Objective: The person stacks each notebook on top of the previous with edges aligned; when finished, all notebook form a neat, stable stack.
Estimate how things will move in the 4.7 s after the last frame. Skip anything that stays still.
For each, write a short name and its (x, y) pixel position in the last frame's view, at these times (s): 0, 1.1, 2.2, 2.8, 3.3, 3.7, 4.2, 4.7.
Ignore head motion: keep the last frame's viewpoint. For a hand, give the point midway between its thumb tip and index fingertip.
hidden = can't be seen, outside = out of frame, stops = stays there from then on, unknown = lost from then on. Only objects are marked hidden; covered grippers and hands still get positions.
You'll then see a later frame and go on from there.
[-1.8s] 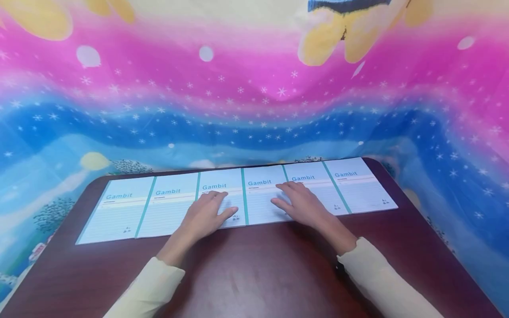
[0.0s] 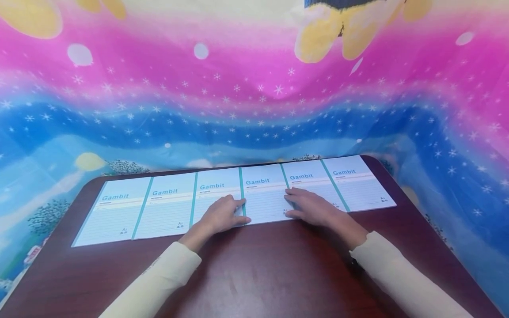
white and teal Gambit notebook: (265, 192) (267, 202) (269, 209) (270, 210) (269, 209) (269, 209) (269, 207) (269, 197)
left hand: (250, 210) (251, 224) (249, 230) (251, 230) (250, 227) (247, 223) (251, 221) (251, 215)
right hand: (288, 206) (290, 217) (297, 227) (297, 229) (298, 229) (299, 228) (298, 229) (294, 223)

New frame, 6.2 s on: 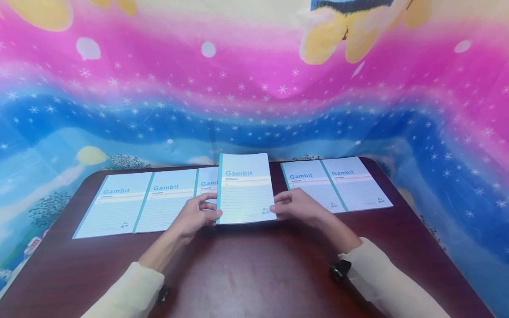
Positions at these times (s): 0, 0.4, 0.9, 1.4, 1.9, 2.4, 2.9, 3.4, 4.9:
white and teal Gambit notebook: (246, 187) (235, 186) (225, 188) (219, 191) stops
left hand: (223, 204) (210, 206) (202, 206) (196, 209) (195, 210) (195, 211) (194, 210) (194, 209) (161, 212)
right hand: (272, 208) (259, 206) (249, 208) (243, 210) (243, 210) (244, 209) (243, 210) (243, 209) (202, 208)

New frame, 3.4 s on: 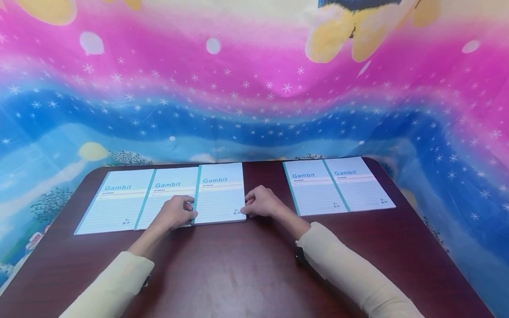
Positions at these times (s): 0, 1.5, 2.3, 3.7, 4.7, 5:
white and teal Gambit notebook: (169, 197) (169, 197) (170, 196) (166, 211) stops
left hand: (195, 207) (163, 209) (150, 214) (145, 233) (134, 236) (132, 235)
right hand: (245, 207) (204, 206) (191, 217) (186, 238) stops

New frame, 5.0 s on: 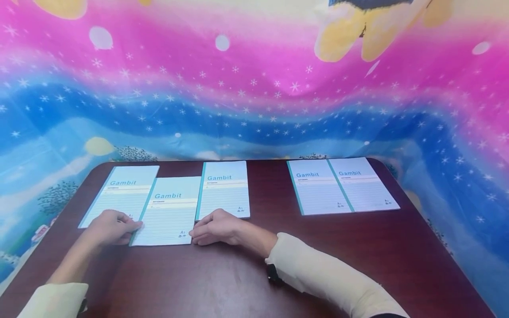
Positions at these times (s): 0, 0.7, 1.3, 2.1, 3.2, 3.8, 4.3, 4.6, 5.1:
white and teal Gambit notebook: (169, 209) (167, 204) (172, 188) (201, 178) (224, 183) (223, 187) stops
left hand: (138, 230) (140, 220) (145, 204) (177, 194) (200, 198) (198, 201) stops
right hand: (192, 236) (192, 233) (197, 219) (228, 200) (250, 204) stops

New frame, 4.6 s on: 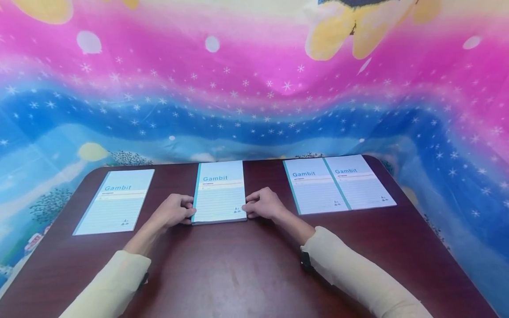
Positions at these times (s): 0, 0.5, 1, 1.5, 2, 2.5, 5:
left hand: (195, 206) (196, 207) (196, 207) (194, 206) (172, 205) (147, 205) (83, 213)
right hand: (246, 205) (246, 206) (246, 206) (244, 201) (222, 198) (186, 212) (136, 221)

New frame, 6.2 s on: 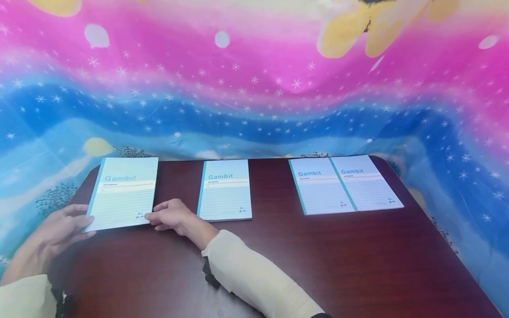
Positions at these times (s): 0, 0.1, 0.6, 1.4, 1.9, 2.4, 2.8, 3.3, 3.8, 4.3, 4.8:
white and teal Gambit notebook: (123, 193) (128, 192) (143, 185) (167, 180) (181, 178) (192, 178) (201, 177) (212, 177) (221, 181) (226, 185) (226, 188)
right hand: (149, 215) (151, 215) (166, 207) (193, 201) (208, 201) (219, 202) (227, 202) (239, 202) (248, 204) (251, 206) (251, 208)

